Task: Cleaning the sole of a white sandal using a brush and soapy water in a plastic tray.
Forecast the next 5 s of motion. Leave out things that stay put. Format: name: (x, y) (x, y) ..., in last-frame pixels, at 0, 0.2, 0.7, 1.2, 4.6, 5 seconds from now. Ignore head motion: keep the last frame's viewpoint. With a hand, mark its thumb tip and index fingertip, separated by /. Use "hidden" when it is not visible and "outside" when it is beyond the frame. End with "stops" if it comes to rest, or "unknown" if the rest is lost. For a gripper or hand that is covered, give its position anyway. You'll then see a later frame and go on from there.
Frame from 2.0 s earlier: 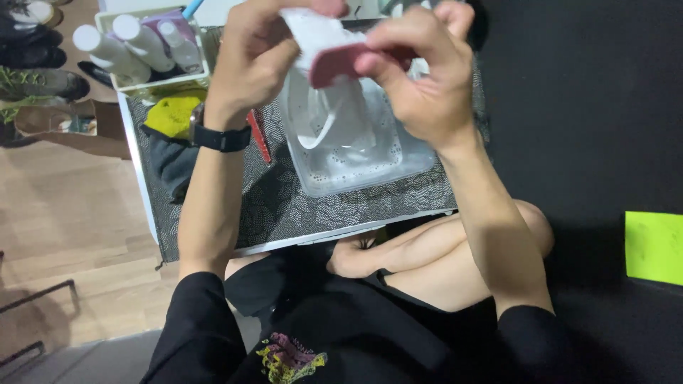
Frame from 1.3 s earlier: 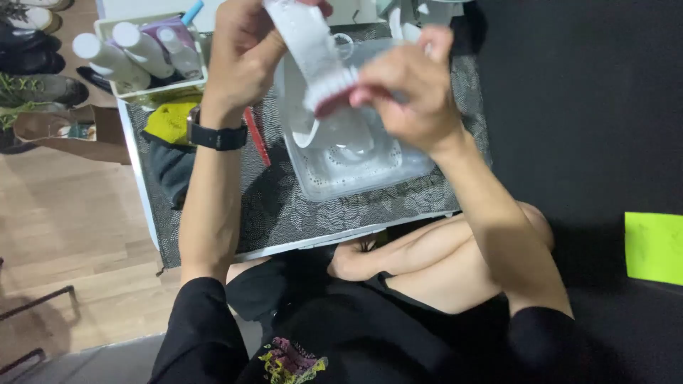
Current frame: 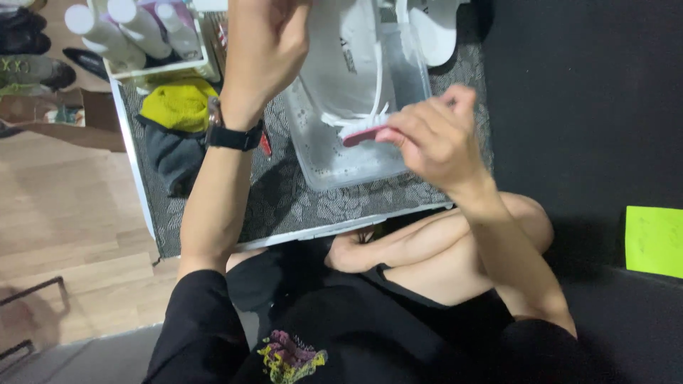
white sandal: (344, 51) (355, 48) (357, 51) (362, 53) hidden (362, 71)
pink scrub brush: (374, 130) (410, 123) (381, 116) (369, 116) (414, 34) (415, 34)
left hand: (305, 0)/(312, 0) outside (326, 5)/(318, 10) (331, 18)/(324, 8) unknown
right hand: (378, 123)/(389, 121) (411, 124)/(423, 112) (387, 113)/(385, 102) (371, 103)/(372, 101) (421, 55)/(426, 17) (424, 58)/(458, 35)

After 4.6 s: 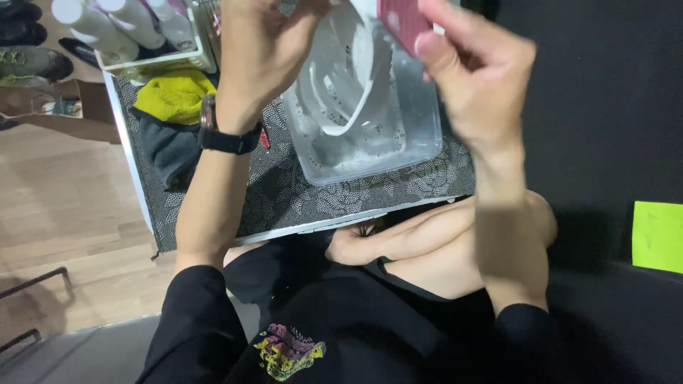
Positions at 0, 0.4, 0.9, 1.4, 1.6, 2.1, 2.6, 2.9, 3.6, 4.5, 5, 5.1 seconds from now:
white sandal: hidden (354, 65) (351, 58) (377, 40) (366, 27) (370, 61) (385, 54) (377, 59) (359, 65) (349, 68) stops
pink scrub brush: (408, 26) (408, 26) (362, 121) (396, 88) (385, 67) (395, 3) outside (365, 7) (419, 50) (400, 41) (377, 143) (375, 144)
right hand: (415, 47)/(421, 7) (417, 51)/(453, 25) (380, 113)/(373, 104) (394, 102)/(402, 76) (391, 76)/(391, 53) (412, 23)/outside (450, 18)/outside (386, 33)/outside (435, 79)/(451, 41) (423, 41)/(418, 24) (421, 121)/(382, 133) (412, 122)/(386, 128)

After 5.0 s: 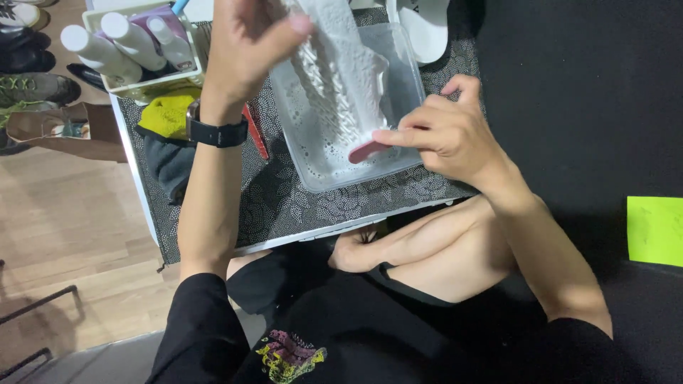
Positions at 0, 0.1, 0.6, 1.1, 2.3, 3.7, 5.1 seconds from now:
white sandal: (339, 73) (337, 74) (338, 75) (341, 76) (342, 57) (337, 33) (342, 54)
pink scrub brush: (371, 148) (369, 148) (389, 146) (338, 172) (342, 151) (347, 146) (351, 72)
left hand: (297, 26)/outside (321, 38)/outside (317, 16)/outside (295, 32)/outside (332, 43)/outside (338, 46)/outside (321, 25)/outside
right hand: (412, 126)/(375, 138) (403, 126)/(378, 133) (417, 134)/(396, 135) (355, 165)/(360, 162) (364, 149)/(365, 149) (363, 150)/(357, 149) (366, 65)/(378, 65)

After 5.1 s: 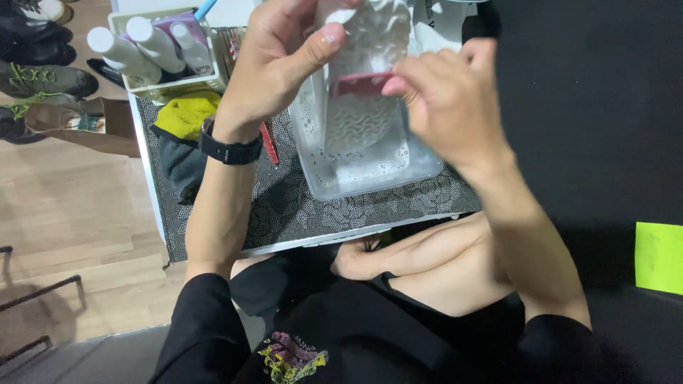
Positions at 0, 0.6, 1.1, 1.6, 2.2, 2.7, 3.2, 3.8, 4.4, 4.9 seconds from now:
white sandal: (361, 68) (363, 70) (359, 80) (357, 76) (365, 84) (364, 81) (357, 69) (358, 72) (358, 90) (357, 96)
pink scrub brush: (367, 84) (371, 83) (391, 62) (379, 84) (402, 58) (392, 92) (362, 142) (348, 163) (367, 71) (365, 78)
left hand: (342, 40)/outside (347, 53)/outside (337, 41)/outside (317, 29)/(336, 17) (341, 36)/(370, 20) (340, 37)/(366, 17) (336, 49)/outside (333, 61)/(327, 1) (340, 54)/outside (342, 60)/(352, 2)
right hand: (382, 78)/(393, 79) (397, 79)/(393, 88) (418, 60)/(419, 70) (400, 76)/(401, 92) (428, 61)/(419, 78) (416, 85)/(413, 104) (381, 140)/(387, 146) (364, 157)/(367, 159) (383, 72)/(393, 73) (377, 79)/(390, 81)

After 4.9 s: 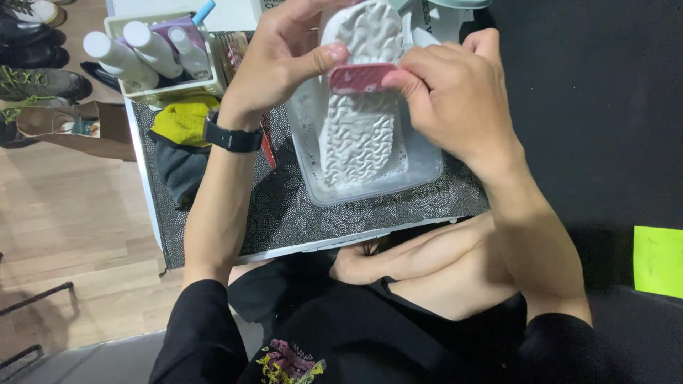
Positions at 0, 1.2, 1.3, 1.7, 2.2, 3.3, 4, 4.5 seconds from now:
white sandal: (359, 96) (357, 92) (357, 93) (366, 103) (368, 103) (366, 94) (375, 99) (368, 87)
pink scrub brush: (367, 78) (351, 132) (355, 143) (370, 91) (368, 91) (353, 143) (381, 82) (367, 101)
left hand: (344, 60)/(354, 1) (329, 32)/(341, 8) (331, 31)/(343, 8) (345, 41)/(358, 21) (348, 43)/(362, 22) (345, 41)/(359, 20) (351, 39)/(365, 17) (359, 56)/(362, 10)
right hand: (379, 79)/(391, 82) (373, 115)/(378, 128) (378, 122)/(385, 134) (386, 85)/(402, 94) (395, 91)/(398, 109) (382, 129)/(383, 142) (401, 81)/(411, 99) (389, 100)/(400, 116)

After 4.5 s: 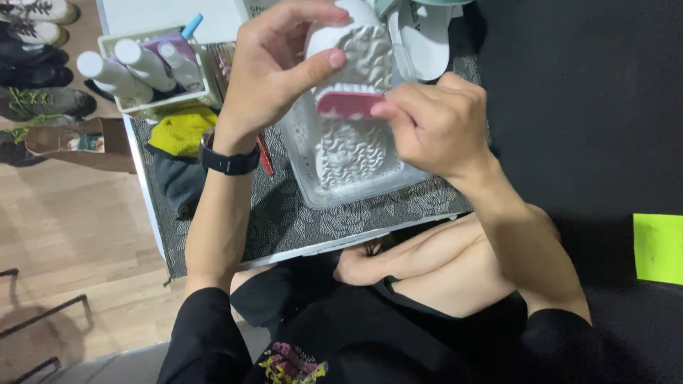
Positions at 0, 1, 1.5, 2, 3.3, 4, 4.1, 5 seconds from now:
white sandal: (352, 92) (349, 94) (347, 99) (355, 95) (341, 66) (344, 80) (349, 85) (364, 84)
pink scrub brush: (354, 105) (381, 100) (376, 154) (380, 99) (345, 170) (381, 47) (375, 46) (372, 87)
left hand: (341, 62)/(340, 16) (336, 71)/(341, 26) (328, 84)/(342, 35) (335, 89)/(353, 36) (336, 77)/(316, 4) (323, 72)/outside (329, 78)/outside (343, 108)/(367, 32)
right hand: (375, 103)/(388, 117) (399, 92)/(410, 98) (401, 138)/(404, 143) (423, 91)/(412, 99) (363, 164)/(371, 155) (404, 53)/(413, 52) (402, 45)/(409, 51) (398, 85)/(396, 85)

